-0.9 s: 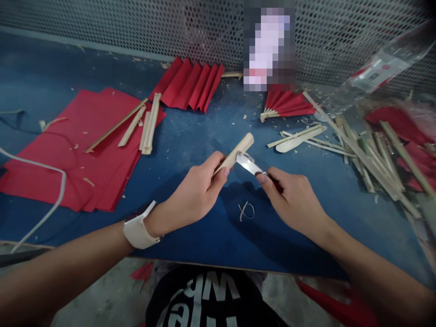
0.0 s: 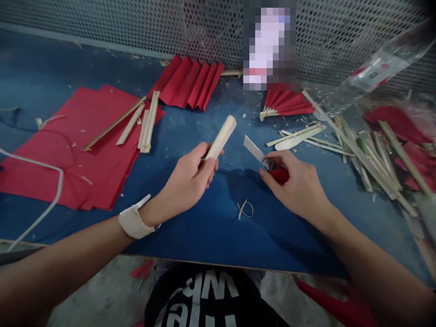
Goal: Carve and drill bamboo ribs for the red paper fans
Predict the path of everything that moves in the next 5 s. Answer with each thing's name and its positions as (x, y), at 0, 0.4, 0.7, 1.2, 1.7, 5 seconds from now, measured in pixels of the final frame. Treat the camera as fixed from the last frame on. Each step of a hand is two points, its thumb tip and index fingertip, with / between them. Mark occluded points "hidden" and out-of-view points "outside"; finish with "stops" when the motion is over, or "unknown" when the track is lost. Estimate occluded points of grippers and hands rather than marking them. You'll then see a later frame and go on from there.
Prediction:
red-handled utility knife: (268, 164) (234, 174) (261, 219) (269, 234) (280, 306) hidden
short wide bamboo piece: (218, 145) (187, 116) (189, 118) (194, 122) (203, 125) (200, 127)
curled bamboo shaving: (245, 209) (245, 209) (245, 209) (265, 236) hidden hidden
left hand: (217, 158)/(223, 157) (192, 137)/(199, 131) (194, 138)/(201, 133) (200, 143)/(204, 138) (207, 144)/(209, 144) (205, 147)/(208, 142)
right hand: (262, 169)/(264, 158) (235, 174)/(220, 164) (261, 217)/(243, 214) (264, 233)/(249, 229) (287, 290)/(277, 286) (232, 259)/(229, 252)

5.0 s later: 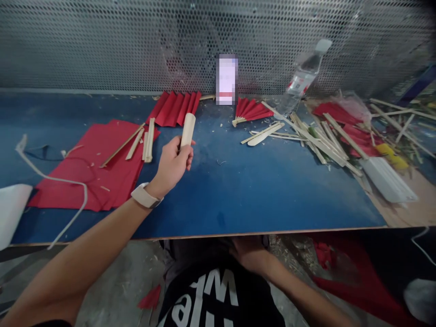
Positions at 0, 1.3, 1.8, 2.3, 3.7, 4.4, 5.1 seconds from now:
red-handled utility knife: hidden (236, 149) (232, 157) (227, 169) (246, 148) (233, 158) (230, 167)
short wide bamboo piece: (187, 135) (216, 153) (217, 156) (224, 159) (213, 158) (217, 155) (220, 154)
left hand: (192, 149)/(194, 145) (213, 157)/(211, 160) (214, 167)/(210, 164) (215, 171)/(210, 171) (211, 166)/(206, 167) stops
right hand: (235, 249)/(232, 244) (233, 152)/(235, 148) (230, 160)/(230, 154) (227, 170)/(224, 166) (240, 152)/(240, 154) (231, 161)/(229, 156) (229, 169)/(228, 166)

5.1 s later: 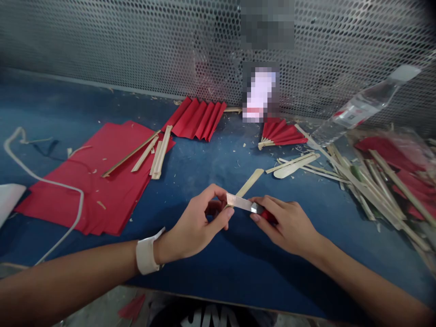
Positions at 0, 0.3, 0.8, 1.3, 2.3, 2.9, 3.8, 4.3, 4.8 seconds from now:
red-handled utility knife: (254, 208) (256, 205) (256, 203) (282, 180) (270, 186) (287, 190) (270, 192) (263, 194) (262, 194)
short wide bamboo piece: (244, 190) (243, 191) (241, 191) (235, 188) (184, 138) stops
green-backed bamboo strip: (132, 153) (132, 153) (132, 153) (132, 153) (121, 137) (241, 194) (226, 219) stops
left hand: (233, 208)/(228, 207) (233, 211)/(229, 208) (231, 216)/(230, 212) (227, 201)/(226, 197) (131, 139)/(124, 147) (240, 194)/(243, 195) unknown
right hand: (253, 212)/(251, 205) (255, 208)/(255, 205) (261, 200)/(260, 198) (275, 185)/(273, 186) (267, 192)/(266, 193) (279, 175)/(256, 187) (262, 203)/(264, 203) (258, 202)/(265, 202) (258, 202)/(266, 202)

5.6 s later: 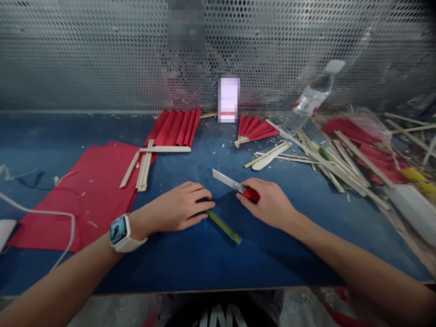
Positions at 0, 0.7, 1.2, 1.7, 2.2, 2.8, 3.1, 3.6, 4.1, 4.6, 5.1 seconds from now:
red-handled utility knife: (241, 188) (274, 158) (309, 149) (255, 174) (232, 177) (235, 187) (235, 198) (236, 188) stops
green-backed bamboo strip: (214, 216) (168, 157) (147, 157) stops
long bamboo rib: (315, 157) (315, 157) (307, 147) (230, 178) (201, 183) (206, 189) (207, 194) (211, 191) (209, 191) (210, 194) (206, 192)
left hand: (207, 211)/(216, 206) (163, 160)/(165, 161) (169, 173)/(191, 169) (196, 188)/(209, 176) (206, 189)/(211, 189) (207, 204)/(212, 197) (208, 210)/(211, 204) (207, 199)/(219, 196) (208, 193)/(210, 196) (214, 198)/(207, 203) (212, 196)/(208, 202)
right hand: (239, 194)/(240, 191) (272, 166)/(280, 168) (305, 152)/(316, 154) (230, 171)/(239, 171) (231, 183)/(232, 183) (237, 191)/(236, 187) (235, 196)/(234, 192) (237, 191)/(235, 188) stops

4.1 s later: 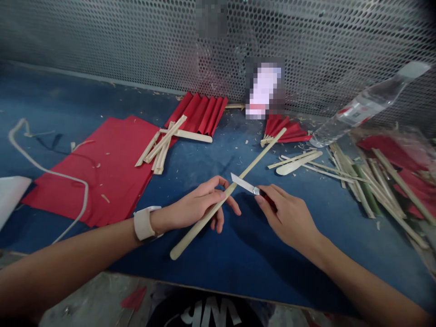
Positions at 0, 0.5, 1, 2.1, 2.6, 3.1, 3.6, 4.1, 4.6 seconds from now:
red-handled utility knife: (256, 191) (258, 191) (258, 190) (261, 229) (260, 244) (257, 226) (292, 195) (305, 188) (301, 194)
long bamboo rib: (231, 188) (233, 192) (229, 189) (162, 175) (164, 225) (167, 207) (172, 195) (179, 191) (174, 188)
left hand: (229, 190)/(231, 193) (238, 197)/(228, 201) (235, 195)/(228, 199) (236, 210)/(240, 205) (231, 227)/(246, 230) (240, 217)/(247, 204) (234, 201)/(243, 190) (233, 197)/(240, 187) (230, 195)/(238, 187)
right hand: (258, 196)/(256, 192) (259, 196)/(256, 192) (260, 195)/(256, 192) (256, 210)/(253, 212) (263, 219)/(256, 224) (265, 211)/(258, 210) (267, 197)/(272, 183) (273, 197)/(271, 184) (270, 198)/(268, 190)

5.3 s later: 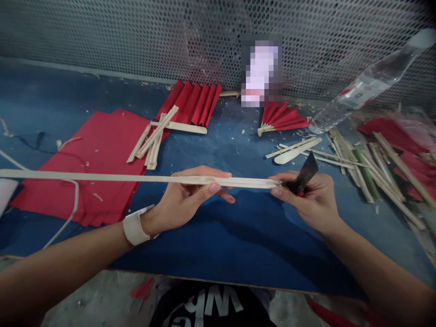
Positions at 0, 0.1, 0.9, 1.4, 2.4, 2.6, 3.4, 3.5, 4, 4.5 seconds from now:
red-handled utility knife: (300, 183) (298, 181) (338, 166) (315, 168) (255, 223) (254, 223) (264, 205) (261, 206) (266, 195) (292, 175)
long bamboo rib: (160, 179) (162, 178) (203, 174) (197, 180) (201, 202) (199, 202) (209, 189) (208, 190) (204, 195) (206, 185)
left hand: (223, 183)/(232, 179) (223, 181)/(232, 179) (206, 165)/(212, 188) (212, 170)/(209, 198) (235, 208)/(228, 221) (234, 205)/(225, 220) (221, 180)/(208, 203) (220, 181)/(217, 197) (228, 202)/(238, 205) (227, 189)/(234, 187)
right hand: (268, 187)/(264, 182) (267, 185)/(265, 181) (301, 166)/(312, 184) (285, 164)/(295, 179) (258, 209)/(243, 204) (254, 209)/(242, 204) (251, 214)/(256, 193) (250, 212)/(257, 192) (258, 196)/(264, 186) (275, 178)/(276, 172)

